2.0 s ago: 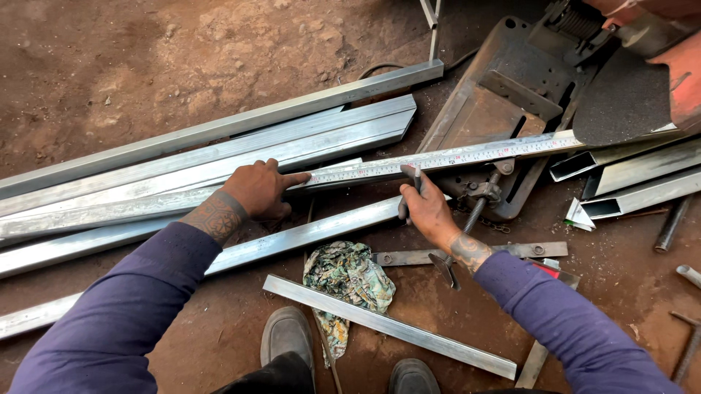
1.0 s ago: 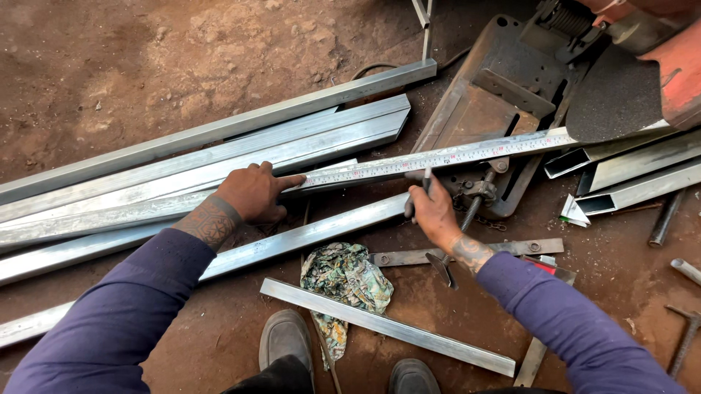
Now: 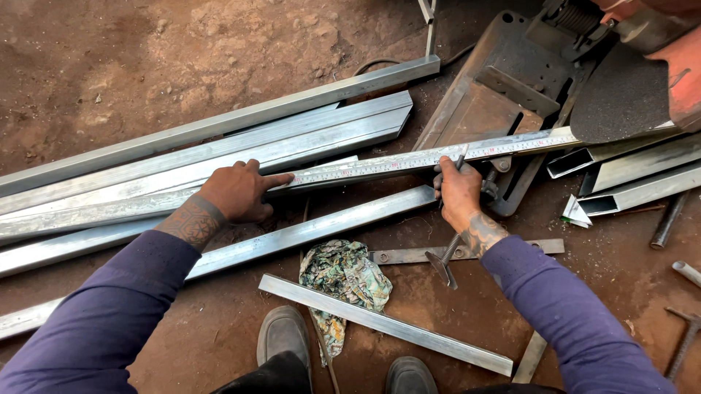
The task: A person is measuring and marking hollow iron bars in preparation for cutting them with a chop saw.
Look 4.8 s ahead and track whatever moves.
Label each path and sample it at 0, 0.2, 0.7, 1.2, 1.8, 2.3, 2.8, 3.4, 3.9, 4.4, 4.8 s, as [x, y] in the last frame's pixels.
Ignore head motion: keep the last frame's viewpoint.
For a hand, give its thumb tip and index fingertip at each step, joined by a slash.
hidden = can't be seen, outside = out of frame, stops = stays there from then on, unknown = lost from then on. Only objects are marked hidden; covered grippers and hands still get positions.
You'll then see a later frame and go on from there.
yellow tape measure: [315, 174] [315, 174] [315, 174] [315, 174] [316, 175] [318, 175] [323, 173] [323, 173] [319, 177] [319, 175] [332, 171]
black marker with white end: [460, 160] [459, 158] [462, 158] [461, 159] [462, 158] [464, 159] [470, 157] [470, 157] [476, 154] [483, 150] [501, 149]
left hand: [269, 207]/[288, 175] [268, 207]/[288, 176] [269, 205]/[289, 174] [270, 206]/[290, 174] [271, 206]/[290, 173] [273, 206]/[293, 173] [279, 205]/[298, 173] [279, 204]/[297, 172] [274, 211]/[297, 177] [282, 212]/[304, 172] [292, 207]/[316, 166]
right hand: [444, 159]/[437, 169] [443, 159]/[435, 168] [445, 159]/[438, 167] [446, 158]/[438, 166] [447, 159]/[438, 167] [448, 159]/[440, 167] [453, 157]/[446, 166] [453, 158]/[445, 166] [451, 160]/[446, 168] [471, 150]/[462, 163] [486, 151]/[478, 164]

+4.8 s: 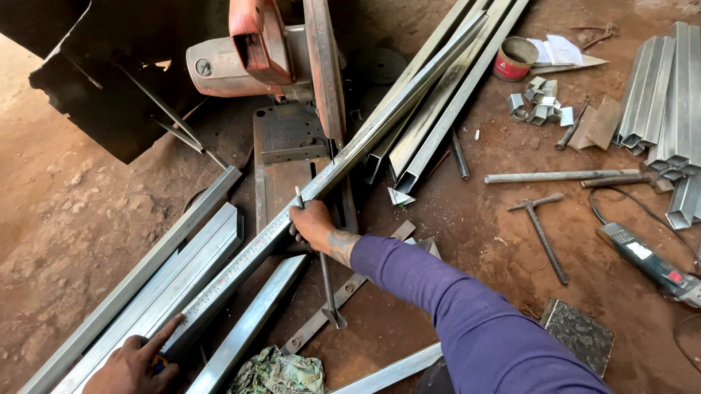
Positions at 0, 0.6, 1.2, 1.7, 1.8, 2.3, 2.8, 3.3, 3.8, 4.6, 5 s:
yellow tape measure: [195, 306] [198, 304] [199, 304] [204, 299] [213, 299] [208, 289] stops
black marker with white end: [299, 199] [300, 200] [300, 200] [300, 208] [300, 210] [301, 218] [301, 223] [300, 224] [256, 243] stops
left hand: [175, 366]/[176, 314] [176, 361]/[180, 310] [178, 363]/[180, 309] [181, 366]/[179, 320] [189, 365]/[190, 323] [188, 345]/[187, 305] stops
right hand: [292, 207]/[293, 219] [292, 208]/[292, 220] [291, 207]/[292, 221] [291, 212]/[293, 220] [299, 207]/[298, 222] [292, 204]/[287, 231] [282, 219]/[284, 236] [281, 230]/[282, 238] [242, 254]/[239, 250] stops

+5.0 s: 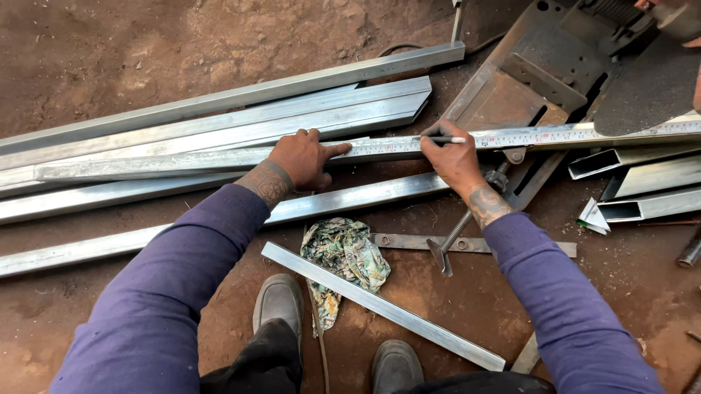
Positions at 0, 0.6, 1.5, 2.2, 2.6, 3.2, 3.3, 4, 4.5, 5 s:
yellow tape measure: [370, 147] [373, 147] [358, 221] [338, 243] stops
black marker with white end: [441, 139] [494, 168] [503, 260] [625, 341] [432, 170] [401, 173] stops
steel try square with red handle: [528, 353] [528, 353] [528, 353] [615, 304] [415, 137] [397, 147] stops
left hand: [327, 177]/[347, 144] [326, 176]/[347, 143] [358, 237]/[377, 213] [381, 205]/[390, 192] [358, 86]/[355, 71] [376, 159]/[400, 124] stops
right hand: [424, 139]/[422, 137] [473, 161]/[457, 165] [485, 263]/[496, 256] [587, 335]/[622, 341] [415, 184]/[443, 171] [391, 175]/[412, 167] [392, 175]/[412, 166] [391, 176]/[413, 153] stops

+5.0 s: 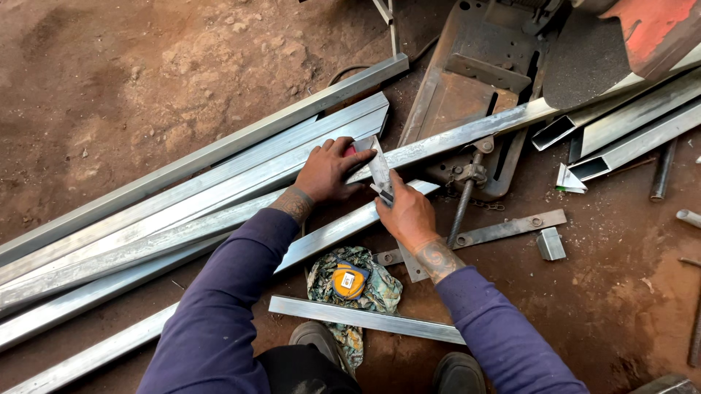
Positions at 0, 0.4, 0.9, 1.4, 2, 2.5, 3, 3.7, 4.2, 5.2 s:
black marker with white end: [383, 195] [384, 194] [386, 195] [389, 194] [444, 171] [412, 171] [411, 168] [410, 168] [411, 207] [397, 221]
steel try square with red handle: [381, 174] [381, 173] [381, 174] [382, 174] [384, 180] [384, 180] [386, 179] [385, 180] [385, 183] [394, 187]
left hand: [362, 188]/[373, 149] [361, 186]/[374, 148] [362, 187]/[375, 149] [362, 187]/[374, 148] [361, 187]/[374, 150] [362, 186]/[376, 151] [362, 186]/[376, 150] [362, 186]/[376, 151] [360, 189]/[369, 144] [315, 207]/[313, 176]
right hand: [379, 200]/[392, 171] [379, 200]/[393, 171] [379, 200]/[394, 171] [380, 200]/[394, 173] [436, 156]/[422, 159] [403, 164]/[398, 156] [402, 165]/[396, 159] [401, 160]/[395, 152] [393, 202]/[392, 210] [387, 210]/[380, 216]

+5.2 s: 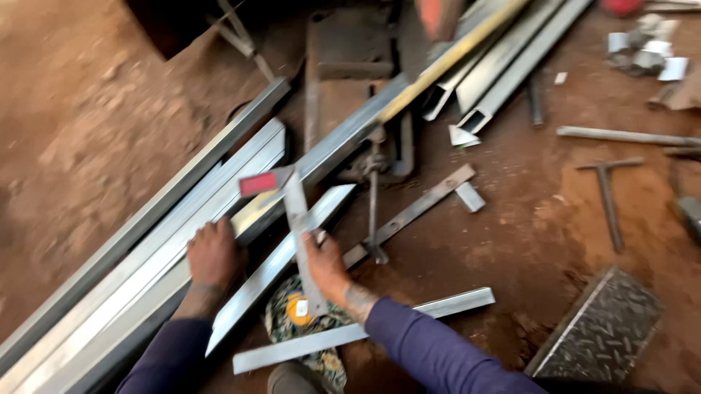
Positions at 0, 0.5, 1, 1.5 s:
long galvanized square tube: [323, 156] [335, 149] [335, 148] [319, 160]

